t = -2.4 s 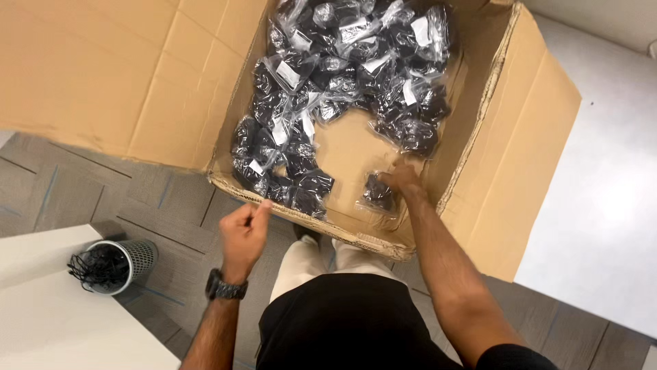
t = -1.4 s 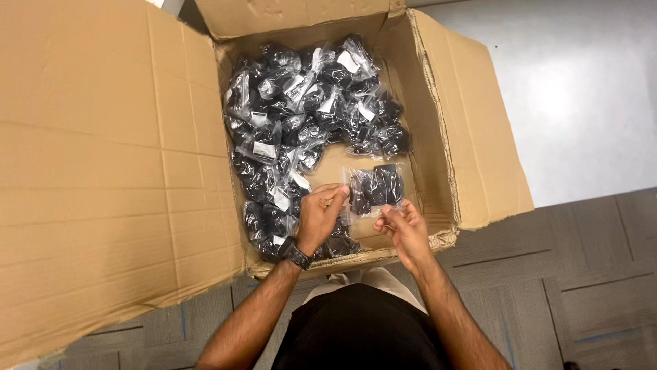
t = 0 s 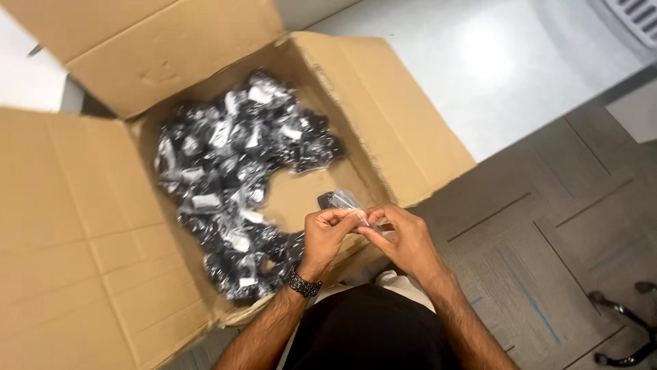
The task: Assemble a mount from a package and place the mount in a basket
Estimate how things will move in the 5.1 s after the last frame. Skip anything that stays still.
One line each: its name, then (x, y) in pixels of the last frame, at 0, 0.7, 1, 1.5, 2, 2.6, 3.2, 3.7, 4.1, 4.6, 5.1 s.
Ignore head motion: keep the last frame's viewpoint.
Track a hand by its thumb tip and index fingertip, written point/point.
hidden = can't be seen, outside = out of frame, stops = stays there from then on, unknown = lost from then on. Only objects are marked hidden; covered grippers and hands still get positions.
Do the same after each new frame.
clear plastic bag with white label: (344, 206) (599, 189) (648, 193) outside outside (652, 11) (595, 51) (552, 70) (544, 69) (534, 71) (557, 69)
left hand: (364, 213)/(361, 209) (613, 208)/(593, 203) outside/(641, 191) outside outside (635, 25)/(632, 24) (621, 60)/(576, 64) (566, 68)/(537, 64) (553, 67)/(526, 63) (537, 64)/(515, 65) (574, 61)/(549, 66)
right hand: (362, 231)/(369, 222) (602, 212)/(598, 215) outside outside outside outside/(651, 4) (618, 61)/(587, 57) (548, 67)/(537, 53) (505, 133)/(493, 120) (564, 125)/(538, 117) (581, 58)/(585, 73)

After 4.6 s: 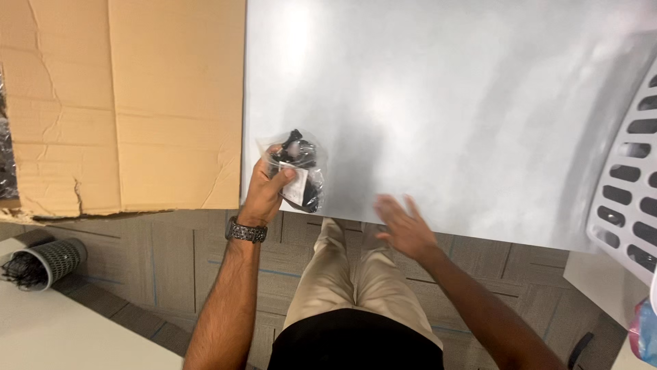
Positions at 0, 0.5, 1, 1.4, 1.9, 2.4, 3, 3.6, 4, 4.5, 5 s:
clear plastic bag with white label: (295, 173) (358, 183) (372, 165) (379, 146) (400, 145) (386, 162) (366, 175) (339, 179) (308, 159) (302, 159) (302, 159)
black head strap mount: hidden hidden hidden hidden (404, 142) (402, 145) (413, 142) (413, 142) (411, 141) (399, 155) (391, 169)
black thumb screw: hidden hidden hidden hidden (428, 121) (429, 99) stops
left hand: (299, 168)/(292, 144) (378, 193)/(373, 171) (374, 191)/(373, 144) (363, 159)/(361, 152) (388, 169)/(389, 165) (403, 152)/(390, 159) (368, 169)/(372, 160) (334, 161)/(338, 160) (332, 146)/(334, 136) (391, 157)/(393, 149) (373, 156)/(388, 170)
right hand: (373, 235)/(373, 206) (457, 185)/(447, 203) (399, 147)/(394, 140) (419, 147)/(419, 146) (403, 148)/(432, 145) (402, 170)/(410, 160) (378, 184)/(379, 184) (378, 186)/(380, 169) (402, 152)/(428, 141) (382, 190)/(384, 167) (405, 177)/(408, 165)

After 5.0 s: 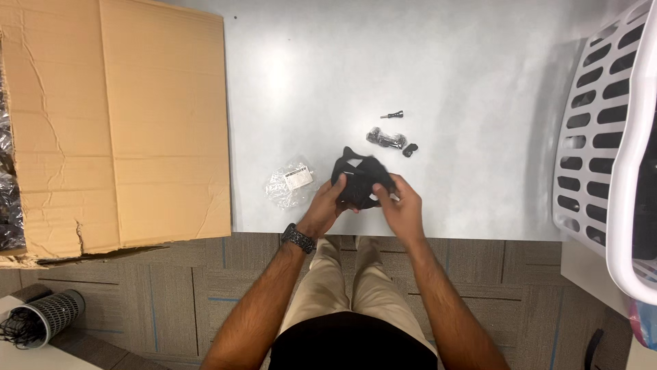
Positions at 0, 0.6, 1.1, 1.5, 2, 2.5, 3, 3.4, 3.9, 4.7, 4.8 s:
black head strap mount: (361, 180) (364, 176) (330, 213) (348, 205) (361, 201) (351, 205) (321, 209) (328, 211) (304, 227) (214, 239) (211, 235)
small black mount adapter: (410, 150) (410, 150) (410, 150) (410, 150) (410, 149) (414, 154) (411, 168) (384, 192) (347, 217) (269, 240) (265, 236)
left hand: (345, 170)/(361, 181) (352, 184)/(350, 171) (311, 225)/(330, 199) (340, 181)/(351, 155) (367, 193)/(369, 193) (357, 191)/(361, 195) (330, 200)/(335, 197) (333, 195)/(334, 192) (319, 228)/(325, 220) (244, 240)/(235, 227) (245, 238)/(234, 229)
right hand: (375, 185)/(377, 175) (380, 199)/(379, 193) (370, 217)/(368, 228) (368, 192)/(373, 178) (406, 152)/(415, 150) (408, 156)/(416, 148) (408, 181)/(415, 163) (397, 203)/(397, 184) (353, 232)/(358, 205) (279, 256)/(283, 257) (276, 251)/(282, 251)

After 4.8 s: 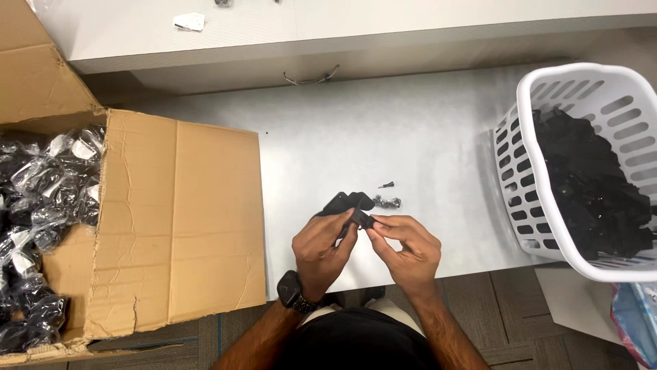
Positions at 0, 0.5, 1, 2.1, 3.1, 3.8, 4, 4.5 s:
black head strap mount: (345, 212) (370, 213) (446, 241) (436, 254) (383, 246) (381, 230) (391, 233) (394, 233)
small black mount adapter: (364, 220) (385, 203) (428, 204) (418, 225) (365, 232) (367, 202) (375, 208) (382, 207)
black thumb screw: (387, 185) (387, 185) (387, 185) (387, 185) (385, 184) (408, 202) (420, 207) (421, 205)
left hand: (354, 221)/(354, 210) (382, 208)/(383, 203) (444, 220)/(446, 212) (423, 231)/(433, 225) (370, 237)/(374, 228) (371, 205)/(382, 203) (381, 213)/(393, 208) (386, 211)/(393, 206)
right hand: (369, 232)/(376, 228) (390, 214)/(393, 205) (443, 231)/(443, 196) (455, 275)/(422, 218) (398, 188)/(392, 186) (415, 210)/(408, 199) (417, 213)/(409, 203) (422, 212)/(412, 203)

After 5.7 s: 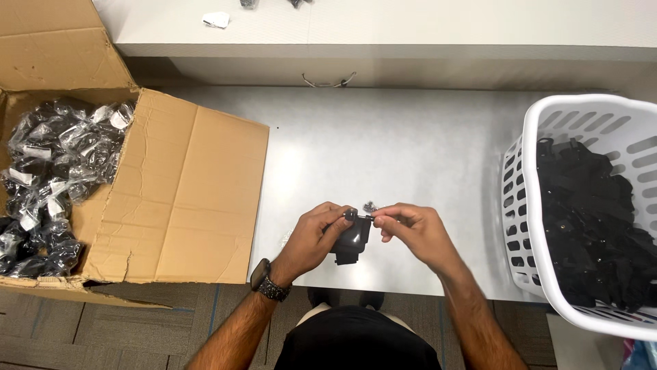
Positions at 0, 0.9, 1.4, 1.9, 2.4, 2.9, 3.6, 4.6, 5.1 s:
black head strap mount: (351, 237) (359, 247) (358, 248) (357, 248) (357, 246) (356, 246) (357, 251) (361, 249) (353, 248)
small black mount adapter: (351, 214) (354, 213) (356, 204) (359, 200) (361, 200) (360, 202) (363, 208) (364, 208) (359, 205)
black thumb screw: (371, 217) (370, 217) (373, 214) (380, 211) stops
left hand: (348, 216)/(357, 205) (352, 221)/(359, 235) (356, 211)/(374, 219) (360, 207)/(375, 216) (359, 207)/(373, 213) (357, 212)/(372, 214) (361, 217)/(375, 220) (358, 217)/(369, 219) (359, 215)/(371, 229)
right hand: (379, 222)/(374, 216) (373, 219)/(367, 214) (378, 220)/(370, 211) (379, 225)/(379, 197) (388, 219)/(389, 198) (383, 220)/(387, 199) (386, 215)/(389, 228) (387, 217)/(383, 205) (382, 222)/(381, 211)

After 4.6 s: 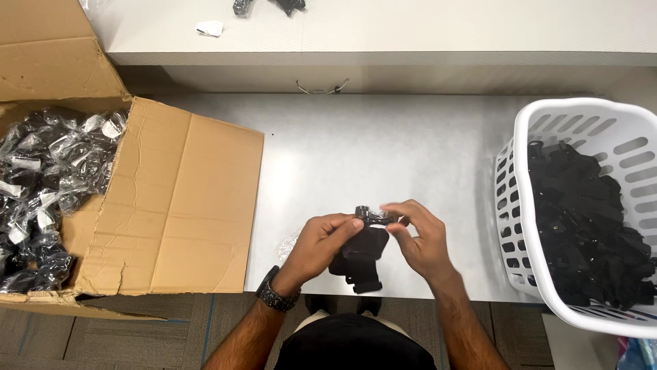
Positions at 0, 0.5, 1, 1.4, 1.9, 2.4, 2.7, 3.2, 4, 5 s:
black head strap mount: (360, 254) (352, 253) (356, 233) (356, 249) (356, 255) (365, 247) (362, 239) (358, 257) (359, 236) (357, 235)
black thumb screw: (382, 220) (379, 220) (383, 222) (375, 217) (379, 222) (383, 220) (382, 220) (382, 222) (376, 213) (372, 211)
left hand: (357, 221)/(368, 223) (358, 219)/(370, 233) (363, 231)/(368, 210) (354, 212)/(370, 220) (364, 221)/(377, 232) (363, 227)/(370, 211) (362, 226)/(366, 211) (362, 219)/(377, 236) (358, 219)/(362, 205) (350, 214)/(359, 204)
right hand: (385, 221)/(381, 209) (381, 226)/(379, 215) (382, 205)/(386, 238) (384, 221)/(379, 206) (381, 228)/(381, 218) (390, 210)/(390, 243) (383, 203)/(393, 235) (382, 230)/(390, 223) (377, 198)/(379, 226) (377, 193)/(382, 225)

